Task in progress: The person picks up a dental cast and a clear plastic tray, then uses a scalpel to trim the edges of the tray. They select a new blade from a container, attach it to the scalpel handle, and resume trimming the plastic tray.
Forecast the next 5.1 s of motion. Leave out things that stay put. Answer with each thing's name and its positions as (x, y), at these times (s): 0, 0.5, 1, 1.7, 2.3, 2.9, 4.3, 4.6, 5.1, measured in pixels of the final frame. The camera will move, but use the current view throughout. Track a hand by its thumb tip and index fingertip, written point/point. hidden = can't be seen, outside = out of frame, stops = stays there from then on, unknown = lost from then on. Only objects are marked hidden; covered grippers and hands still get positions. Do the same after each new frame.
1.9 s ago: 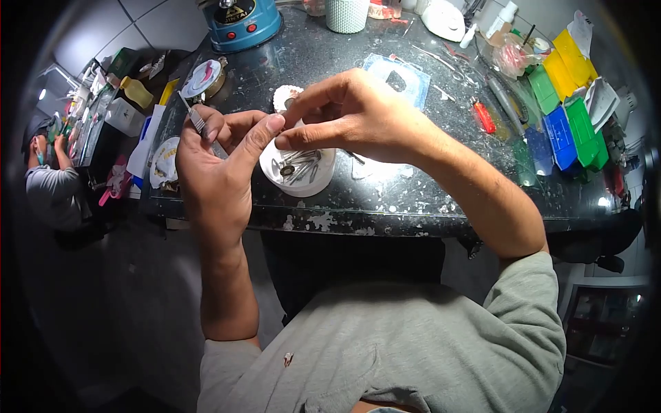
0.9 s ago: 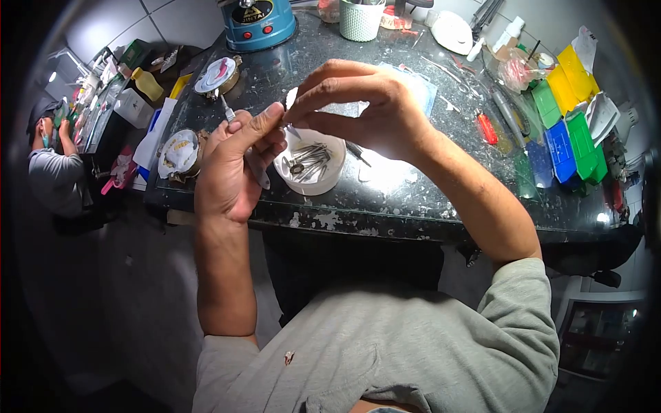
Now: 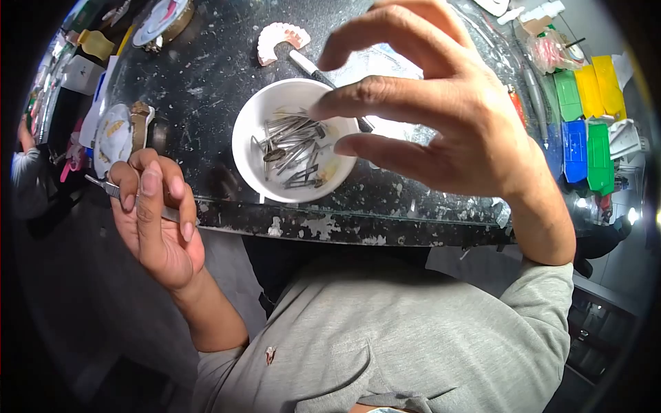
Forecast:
metal scalpel handle: (145, 203) (147, 179) (140, 182) (142, 191) (178, 210) (192, 208) (259, 219) (276, 213) (605, 152)
scalpel blade: hidden hidden hidden hidden (276, 138) (286, 127) (229, 122) (261, 129) (632, 109)
white plastic tub: (294, 141) (294, 141) (294, 141) (294, 141) (294, 141) (294, 141) (294, 141) (294, 141) (321, 142)
left hand: (135, 160)/(146, 186) (136, 155)/(146, 180) (141, 154)/(147, 182) (144, 152)/(151, 188) (290, 159)/(205, 176) (304, 163)/(230, 182) (373, 231)/(287, 242) (371, 229)/(316, 236) (368, 204)/(309, 30)
right hand: (344, 131)/(319, 86) (316, 146)/(320, 137) (306, 163)/(312, 157) (288, 141)/(284, 124) (291, 87)/(273, 112) (349, 17)/(329, 48) (226, 47)/(232, 54) (276, 94)/(262, 89) (627, 147)/(613, 105)

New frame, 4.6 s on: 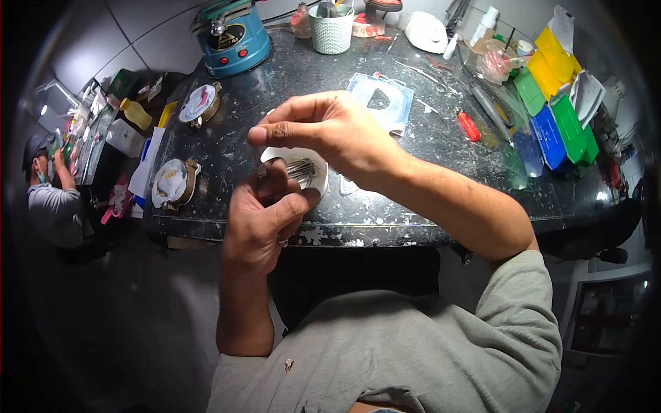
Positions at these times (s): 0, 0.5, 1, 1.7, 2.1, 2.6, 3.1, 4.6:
metal scalpel handle: (265, 181) (451, 98) (543, 85) (519, 89) (478, 121) (460, 134) (475, 125) (470, 143)
scalpel blade: (258, 147) (452, 53) hidden hidden (451, 81) (428, 92) (448, 79) (431, 111)
white plastic tub: (294, 171) (306, 171) (287, 72) (300, 74) stops
clear plastic dental tray: hidden (373, 139) (373, 139) (373, 139) (399, 109) (387, 124) (400, 112) (377, 123)
left hand: (311, 191)/(283, 191) (320, 192)/(272, 114) (306, 82)/(270, 35) (384, 133)/(390, 99) (423, 92)/(420, 79) (408, 98)/(406, 82) (410, 91)/(398, 58) (408, 111)/(411, 95)
right hand: (259, 133)/(259, 137) (461, 79)/(441, 65) (528, 87)/(512, 70) (493, 60)/(488, 59) (450, 101)/(438, 95) (423, 136)/(421, 114) (441, 115)/(441, 99) (439, 131)/(450, 122)

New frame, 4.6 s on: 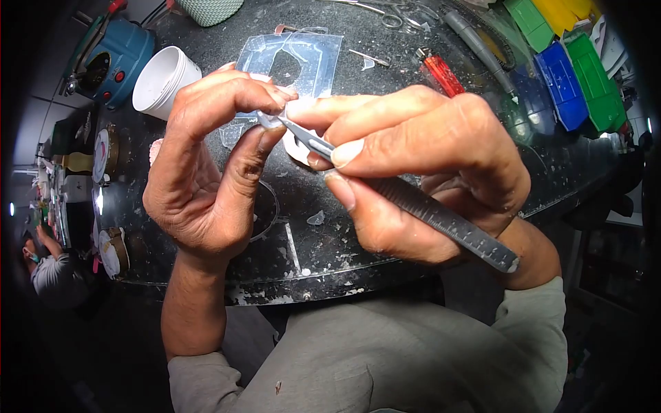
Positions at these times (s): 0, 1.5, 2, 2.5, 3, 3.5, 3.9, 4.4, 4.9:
clear plastic dental tray: (277, 116) (280, 117) (284, 114) (292, 98) (284, 89) (272, 89) (256, 96) (268, 92) (269, 90)
left hand: (266, 133)/(261, 92) (268, 134)/(264, 95) (268, 131)/(267, 100) (281, 128)/(275, 101) (282, 127)/(270, 105) (281, 131)/(272, 107) (277, 133)/(269, 113) (271, 144)/(260, 94) (269, 146)/(263, 97)
right hand: (340, 173)/(355, 162) (345, 173)/(360, 164) (341, 170)/(350, 163) (345, 170)/(353, 143) (351, 169)/(360, 134) (340, 168)/(360, 162) (332, 172)/(353, 160) (337, 168)/(362, 157) (339, 167)/(359, 158)

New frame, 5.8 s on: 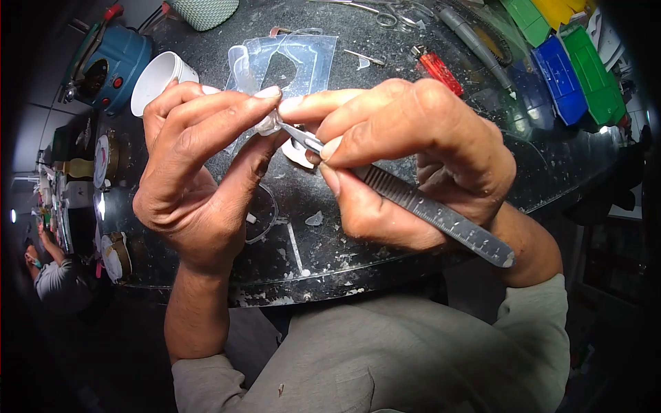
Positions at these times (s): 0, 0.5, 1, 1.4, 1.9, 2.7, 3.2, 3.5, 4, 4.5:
metal scalpel handle: (418, 203) (422, 192) (422, 194) (428, 195) (433, 195) (431, 196) (431, 170) (455, 146) (450, 151) (444, 150)
scalpel blade: (297, 134) (298, 140) (288, 145) (303, 136) (306, 140) (307, 139) (296, 104) (358, 14) (340, 63) (331, 75)
clear plastic dental tray: (254, 93) (249, 99) (249, 100) (248, 97) (233, 95) (227, 97) (270, 109) (273, 109) (308, 147) (317, 156)
left hand: (260, 144)/(265, 104) (263, 147)/(269, 109) (262, 146)/(267, 106) (263, 143)/(268, 106) (262, 139)/(271, 105) (262, 138)/(271, 105) (260, 133)/(206, 64) (271, 135)/(229, 62) (279, 140)/(242, 60) (282, 145)/(256, 67)
right hand: (347, 159)/(342, 148) (329, 163)/(345, 154) (327, 172)/(340, 159) (339, 164)/(351, 155) (343, 162)/(357, 157) (349, 161)/(352, 152) (351, 150)/(337, 116) (353, 107)/(326, 77) (323, 146)/(323, 122) (323, 141)/(319, 126)

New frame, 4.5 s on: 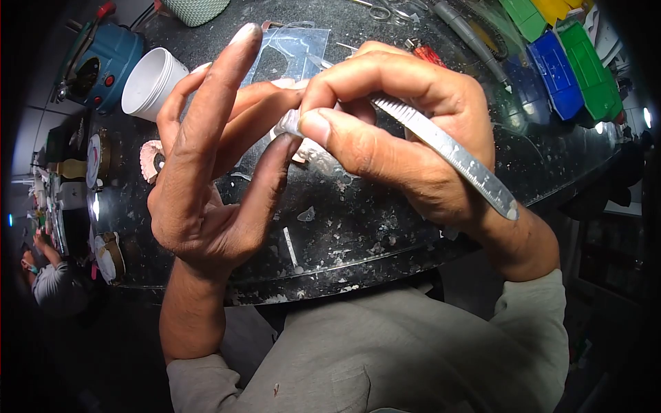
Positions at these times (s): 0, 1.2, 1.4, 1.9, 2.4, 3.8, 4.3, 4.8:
metal scalpel handle: (439, 139) (461, 125) (461, 129) (402, 183) (396, 205) (397, 210) stops
scalpel blade: (320, 63) (348, 9) (333, 22) (280, 92) (284, 126) (284, 112) stops
clear plastic dental tray: (306, 148) (265, 140) (274, 149) (283, 156) (292, 170) (288, 158) (290, 155) (277, 155)
left hand: (271, 138)/(242, 56) (244, 119)/(261, 66) (227, 102)/(260, 63) (236, 132)/(269, 75) (235, 134)/(269, 78) (260, 136)/(266, 74) (261, 128)/(257, 76) (260, 139)/(247, 92)
right hand: (311, 131)/(307, 116) (373, 85)/(336, 64) (403, 74)/outside (325, 153)/(347, 83) (321, 165)/(329, 146) (331, 169)/(326, 158) (324, 188)/(313, 162) (328, 176)/(311, 147)

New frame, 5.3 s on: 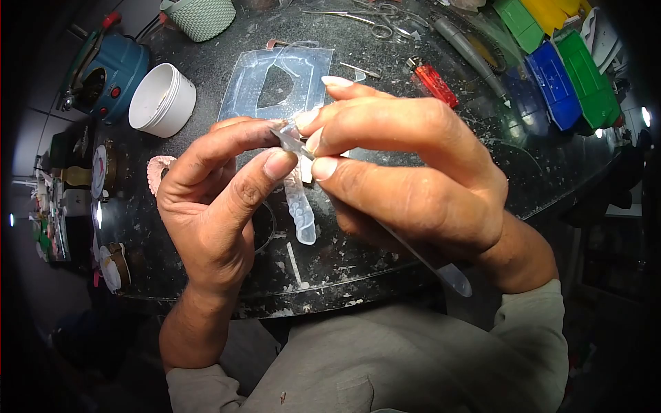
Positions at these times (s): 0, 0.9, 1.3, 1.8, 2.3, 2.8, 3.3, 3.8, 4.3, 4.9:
metal scalpel handle: (398, 235) (401, 236) (403, 235) (432, 228) (495, 181) (387, 201) (405, 186) (465, 196) (419, 223) (423, 236)
scalpel blade: (292, 142) (300, 139) (293, 140) (329, 109) (382, 69) (318, 77) (346, 57) (318, 95) (281, 153) (288, 171)
clear plastic dental tray: (295, 184) (298, 186) (298, 185) (291, 188) (277, 180) (289, 166) (305, 142) (297, 122) (281, 112) (286, 123)
left hand: (280, 170)/(262, 124) (281, 174)/(263, 129) (280, 174)/(264, 131) (268, 169)/(256, 126) (251, 167)/(242, 95) (257, 144)/(266, 101) (292, 190)/(282, 107) (250, 181)/(231, 84) (250, 195)/(212, 113) (258, 192)/(208, 126)
right hand: (333, 197)/(324, 181) (334, 186)/(328, 183) (332, 187)/(332, 186) (338, 128)/(303, 57) (428, 108)/(388, 9) (312, 218)/(291, 156) (337, 172)/(334, 128) (396, 190)/(357, 58) (340, 215)/(351, 173) (324, 218)/(340, 200)

